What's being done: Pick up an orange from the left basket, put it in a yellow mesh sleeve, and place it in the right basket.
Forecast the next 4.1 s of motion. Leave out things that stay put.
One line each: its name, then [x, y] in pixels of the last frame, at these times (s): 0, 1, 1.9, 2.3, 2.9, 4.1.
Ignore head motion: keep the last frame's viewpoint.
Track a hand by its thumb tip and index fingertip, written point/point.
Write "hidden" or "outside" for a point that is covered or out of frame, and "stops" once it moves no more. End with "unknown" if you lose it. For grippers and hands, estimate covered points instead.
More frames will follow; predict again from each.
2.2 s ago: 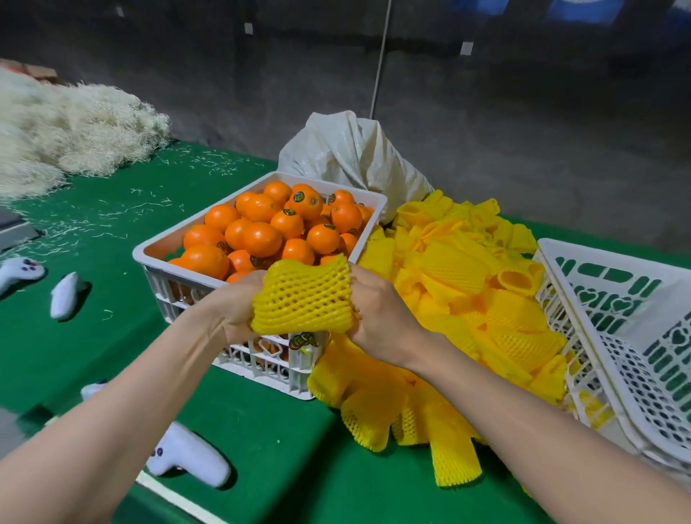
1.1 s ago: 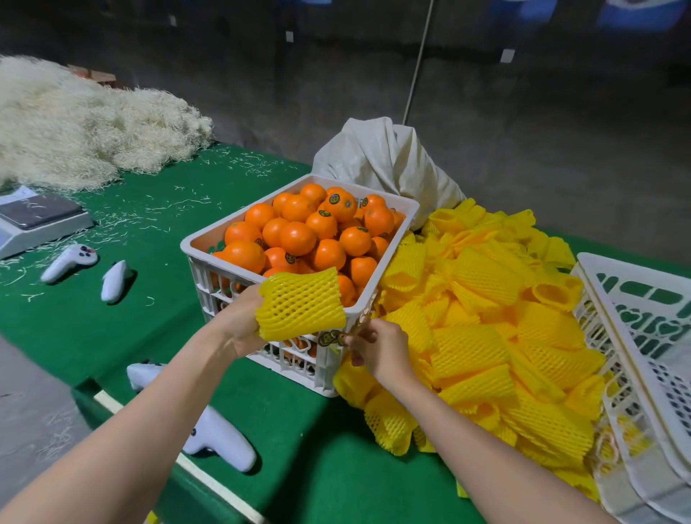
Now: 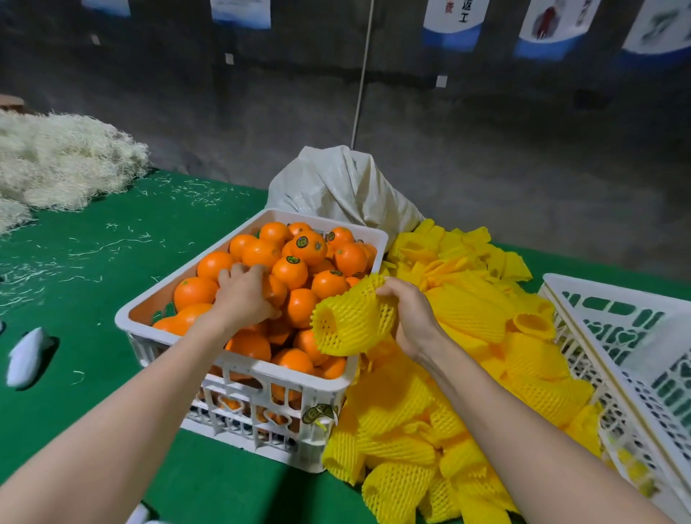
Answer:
yellow mesh sleeve: [353, 317] [460, 368] [507, 359] [490, 358] [487, 344] [498, 348]
orange: [270, 290] [442, 309] [474, 334] [482, 356] [489, 335] [497, 354]
left hand: [275, 311]/[262, 269] [456, 301]/[475, 313] [513, 347]/[479, 296] [496, 352]/[489, 328] [467, 294]/[485, 307] [471, 297]/[468, 316]
right hand: [370, 286]/[365, 290] [464, 322]/[455, 317] [510, 321]/[507, 327] [515, 321]/[516, 329] [513, 306]/[481, 309] [521, 318]/[495, 310]

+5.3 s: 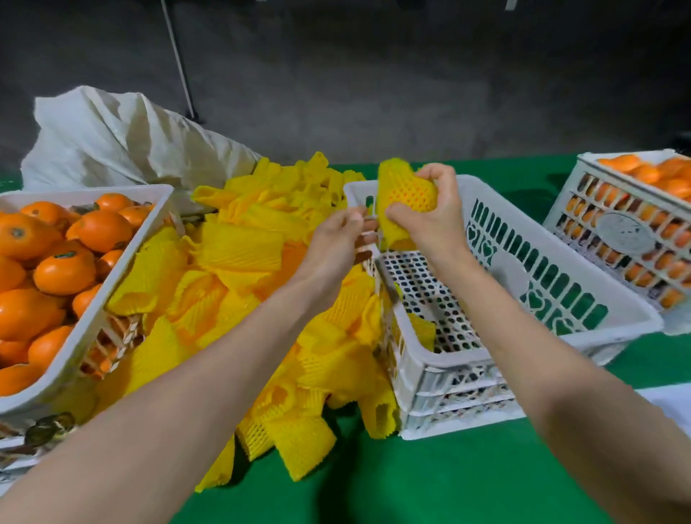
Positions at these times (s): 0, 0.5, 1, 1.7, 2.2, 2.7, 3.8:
yellow mesh sleeve: [404, 201] [457, 328] [455, 346] hidden hidden hidden hidden
orange: [410, 198] [454, 335] hidden hidden hidden hidden hidden
yellow mesh sleeve: hidden hidden hidden [266, 254] [181, 257] [60, 272] [202, 310]
orange: [6, 274] [6, 274] [6, 274] [6, 274] [6, 274] [6, 274] [174, 256]
left hand: [355, 212]/[373, 210] [403, 276]/[403, 256] [359, 263]/[369, 256] [156, 298]/[161, 279] [171, 268]/[179, 260] [19, 248]/[24, 279] [162, 259]/[166, 242]
right hand: [387, 208]/[412, 178] [432, 342]/[423, 315] [429, 333]/[427, 320] [263, 259]/[262, 242] [195, 255]/[194, 203] [76, 244]/[76, 236] [156, 269]/[135, 263]

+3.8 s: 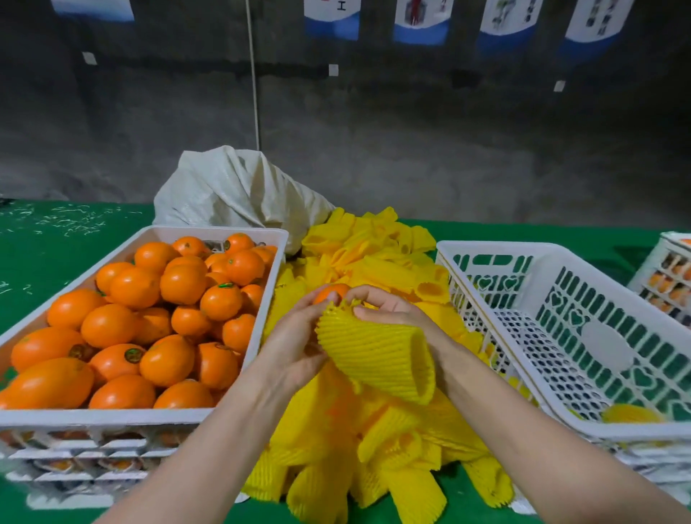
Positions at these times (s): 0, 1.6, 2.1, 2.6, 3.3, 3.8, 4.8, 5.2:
yellow mesh sleeve: [377, 351] [388, 323] [406, 324] [408, 326] [427, 321] [542, 300] [522, 342] [522, 342]
orange: [333, 298] [390, 324] [407, 323] [403, 325] [421, 320] [543, 296] hidden hidden
left hand: [336, 301]/[337, 287] [354, 288]/[365, 299] [368, 282]/[379, 293] [383, 276]/[400, 294] [413, 283]/[427, 295] [490, 324]/[509, 319] [420, 296]/[426, 293] [327, 329]/[332, 316]
right hand: [350, 311]/[341, 305] [418, 286]/[386, 289] unknown

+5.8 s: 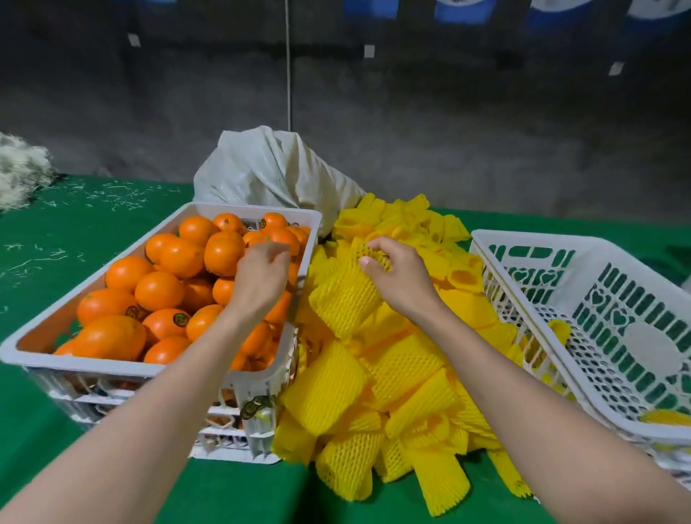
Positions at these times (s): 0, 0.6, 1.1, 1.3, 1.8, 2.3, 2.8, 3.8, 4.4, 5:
yellow mesh sleeve: [350, 290] [339, 295] [373, 319] [414, 308] [416, 325] [434, 317] [427, 315] [431, 311] [424, 305] [564, 282]
orange: [272, 267] [286, 257] [363, 263] [377, 276] [421, 297] [441, 319] [429, 309] [441, 308] [436, 304] [590, 277]
left hand: [287, 255]/[292, 248] [292, 270]/[291, 231] [360, 253]/[373, 238] [377, 264]/[389, 250] [411, 271]/[439, 280] [417, 270]/[450, 280] [395, 265]/[406, 301] [433, 272]/[464, 297] [435, 285]/[440, 285] [531, 308]/[549, 309]
right hand: [360, 255]/[360, 246] [346, 260]/[347, 264] [376, 282]/[372, 280] [401, 274]/[398, 270] [437, 286]/[427, 288] [451, 269]/[448, 301] [446, 279]/[426, 285] [462, 284]/[456, 269] [450, 303]/[450, 264] [564, 279]/[588, 249]

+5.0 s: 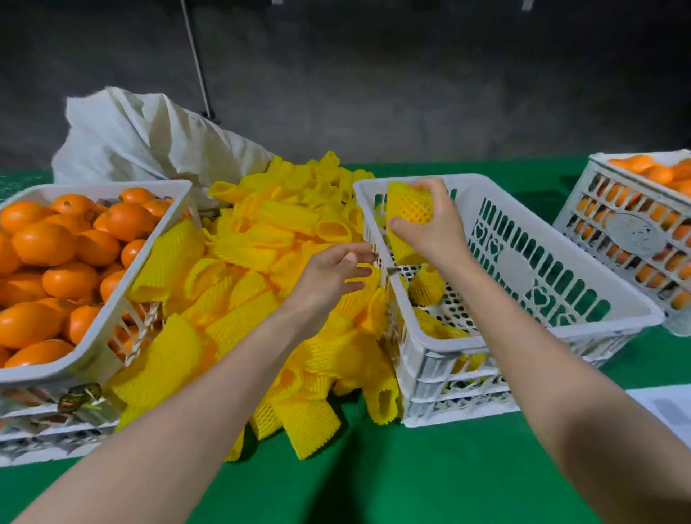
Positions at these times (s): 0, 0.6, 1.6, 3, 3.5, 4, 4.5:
yellow mesh sleeve: [408, 220] [442, 311] [466, 285] stops
yellow mesh sleeve: hidden hidden hidden [101, 279] [104, 281] [160, 290] [248, 276]
orange: [44, 244] [44, 244] [44, 244] [52, 236] [84, 226] [166, 231] [212, 258]
left hand: [354, 249]/[372, 248] [386, 270]/[401, 270] [254, 264]/[265, 254] [61, 251]/[9, 220] [86, 246]/[50, 191] [142, 220]/[172, 224] [207, 261]/[212, 230]
right hand: [388, 217]/[408, 183] [432, 319]/[415, 279] [309, 343]/[306, 298] [112, 238]/[114, 233] [109, 240]/[115, 232] [156, 255]/[154, 244] [232, 242]/[230, 241]

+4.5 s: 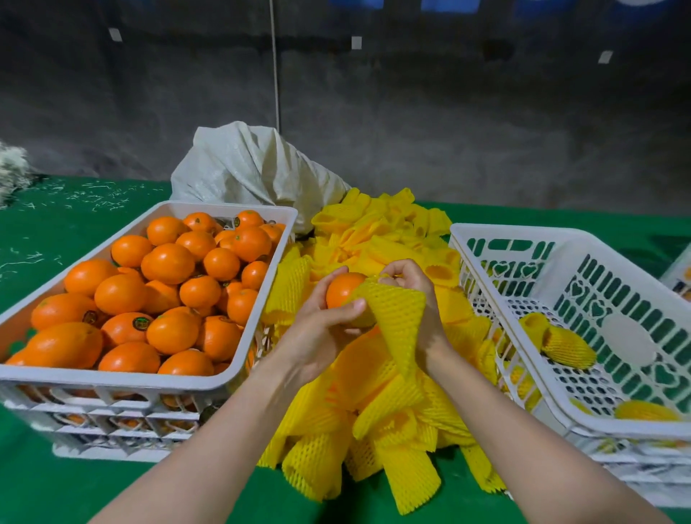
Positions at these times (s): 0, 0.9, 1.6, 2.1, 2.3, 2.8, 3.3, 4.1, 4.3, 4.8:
yellow mesh sleeve: [393, 318] [378, 329] [407, 296] [394, 302] [398, 299] [418, 297] [408, 290] [413, 312] [408, 299] [506, 271]
orange: [347, 293] [379, 283] [402, 294] [390, 295] [396, 296] [420, 295] [406, 297] [410, 306] [406, 295] [505, 268]
left hand: [364, 301]/[355, 267] [355, 265]/[396, 282] [370, 250]/[391, 262] [364, 253]/[360, 298] [354, 253]/[356, 290] [377, 250]/[407, 277] [377, 246]/[402, 265] [427, 267]/[443, 284] [408, 251]/[417, 267] [469, 247]/[471, 238]
right hand: [376, 282]/[382, 282] [400, 291]/[401, 298] [414, 273]/[401, 281] [421, 262]/[375, 286] [416, 269]/[393, 280] [425, 268]/[407, 270] [426, 252]/[404, 263] [426, 248]/[425, 263] [421, 282]/[416, 257] [489, 281]/[522, 248]

